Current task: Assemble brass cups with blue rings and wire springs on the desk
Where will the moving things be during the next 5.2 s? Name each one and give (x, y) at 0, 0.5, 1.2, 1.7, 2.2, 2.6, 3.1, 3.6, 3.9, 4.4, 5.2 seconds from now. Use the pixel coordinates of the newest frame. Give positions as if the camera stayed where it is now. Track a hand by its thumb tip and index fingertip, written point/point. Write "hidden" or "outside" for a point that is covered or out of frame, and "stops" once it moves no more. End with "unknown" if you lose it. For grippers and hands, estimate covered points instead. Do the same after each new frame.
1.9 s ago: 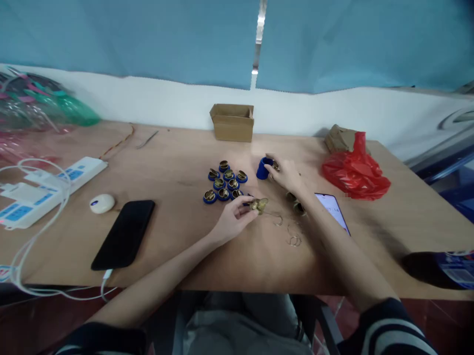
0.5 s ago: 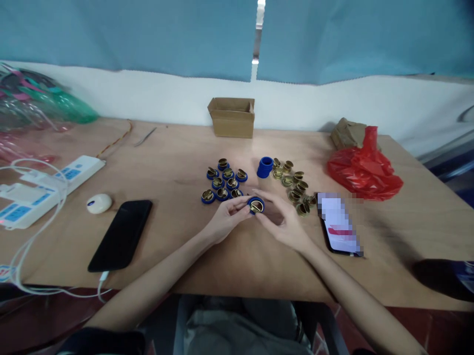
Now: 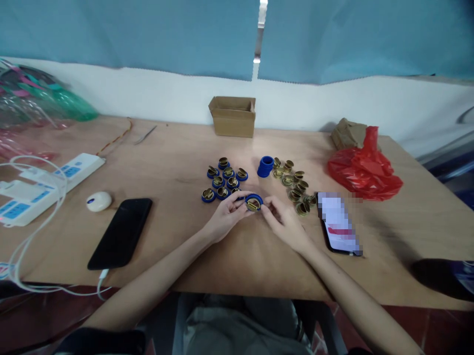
brass cup with hinged lid: (253, 204) (258, 210) (256, 213) (254, 211) (251, 204) (256, 213) stops
blue plastic ring: (253, 202) (258, 208) (257, 211) (256, 203) (250, 203) (255, 213) stops
left hand: (250, 205)/(253, 196) (258, 215)/(263, 202) (254, 207)/(259, 210) (251, 203)/(257, 202) (254, 211)/(252, 194) (261, 227)/(255, 207) (257, 220)/(260, 203) stops
right hand: (261, 207)/(262, 212) (265, 207)/(267, 218) (263, 208)/(263, 215) (264, 210)/(260, 210) (274, 204)/(263, 196) (302, 191)/(302, 191) (283, 209)/(285, 211) (282, 230)/(279, 227) (280, 226)/(276, 228) (283, 226)/(278, 228) (278, 227)/(281, 226)

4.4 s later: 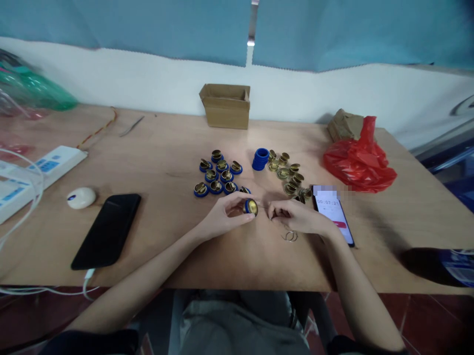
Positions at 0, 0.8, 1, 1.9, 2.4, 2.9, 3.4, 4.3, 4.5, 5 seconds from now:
thin wire spring ring: (273, 216) (274, 217) (274, 218) (275, 208) (265, 201) (258, 205) (253, 207) (249, 209) (250, 212) hidden
left hand: (254, 217)/(257, 200) (254, 217)/(257, 200) (253, 216)/(256, 200) (254, 221)/(257, 201) (251, 208)/(257, 198) (253, 202)/(255, 214) (254, 202)/(252, 212) (248, 207)/(257, 204) (246, 207)/(257, 207) (252, 218)/(258, 215)
right hand: (278, 219)/(273, 222) (274, 220)/(276, 220) (273, 221)/(277, 221) (277, 205)/(280, 206) (268, 195)/(265, 201) (260, 199)/(259, 206) (256, 203)/(256, 209) (251, 222)/(252, 221) (250, 226)/(252, 225) (254, 226)/(253, 231)

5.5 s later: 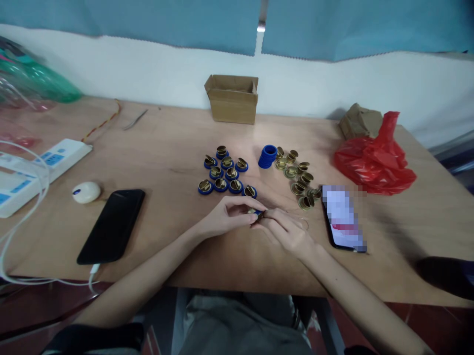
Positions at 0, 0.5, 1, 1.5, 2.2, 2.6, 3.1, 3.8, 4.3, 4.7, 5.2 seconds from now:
brass cup with hinged lid: (258, 215) (257, 213) (257, 211) (254, 218) (236, 208) (226, 203) stops
blue plastic ring: (258, 214) (256, 209) (261, 211) (256, 219) (236, 210) (225, 205) stops
brass cup with hinged lid: (306, 200) (306, 200) (306, 200) (306, 200) (306, 200) (284, 211) (259, 202) (266, 207) stops
left hand: (258, 218)/(265, 212) (256, 213)/(262, 202) (262, 227)/(261, 205) (258, 221)/(265, 215) (238, 207)/(251, 205) (267, 232)/(272, 207) (259, 205)/(260, 202) (265, 211)/(263, 209) stops
right hand: (257, 226)/(256, 228) (263, 211)/(267, 210) (265, 212)/(268, 210) (273, 203)/(273, 202) (305, 201)/(314, 202) (287, 206)/(296, 213) (289, 190)/(293, 200) (290, 218)/(290, 213) (290, 217)/(290, 216) (286, 209)/(287, 211) (285, 207)/(289, 207)

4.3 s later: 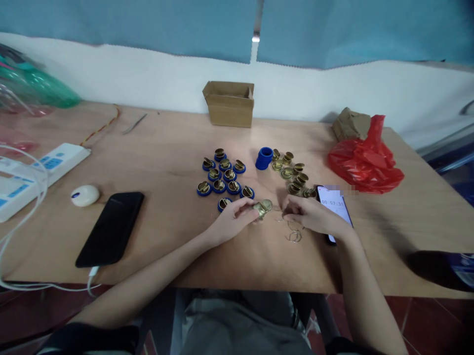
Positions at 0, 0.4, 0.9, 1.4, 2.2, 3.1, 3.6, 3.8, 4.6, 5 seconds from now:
brass cup with hinged lid: (263, 208) (264, 210) (263, 209) (262, 207) (262, 207) (263, 211) (258, 216) (256, 214) stops
thin wire spring ring: (280, 215) (276, 212) (275, 211) (275, 209) (272, 209) (273, 203) (270, 206) (269, 208) (260, 211) (258, 213)
left hand: (262, 211)/(262, 210) (264, 214)/(263, 211) (263, 213)/(263, 210) (262, 211)/(262, 208) (261, 209)/(262, 208) (263, 222)/(260, 196) (266, 229)/(261, 199) (266, 230)/(260, 196) (263, 224)/(262, 200) (261, 222)/(262, 202)
right hand: (287, 216)/(287, 215) (283, 209)/(284, 210) (281, 207)/(285, 207) (281, 205)/(284, 203) (276, 207)/(279, 204) (275, 202)/(276, 197) (274, 202)/(273, 203) (271, 209)/(271, 209) (262, 209)/(264, 209) (258, 215)/(263, 210)

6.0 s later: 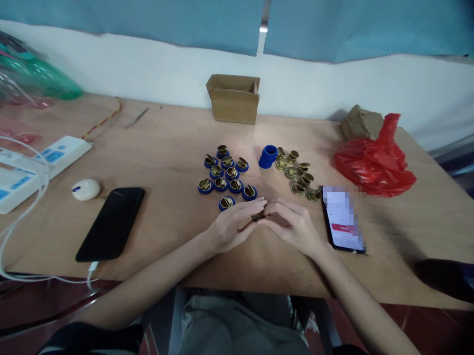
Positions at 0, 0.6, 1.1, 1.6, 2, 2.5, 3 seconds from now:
left hand: (258, 223)/(262, 206) (255, 219)/(265, 211) (255, 219)/(263, 214) (254, 221)/(264, 219) (261, 219)/(257, 203) (259, 217)/(255, 200) (264, 224)/(260, 205)
right hand: (261, 221)/(263, 220) (260, 220)/(262, 221) (259, 221)/(260, 224) (261, 221)/(262, 227) (257, 220)/(263, 206) (255, 215)/(267, 203) (258, 208)/(264, 204)

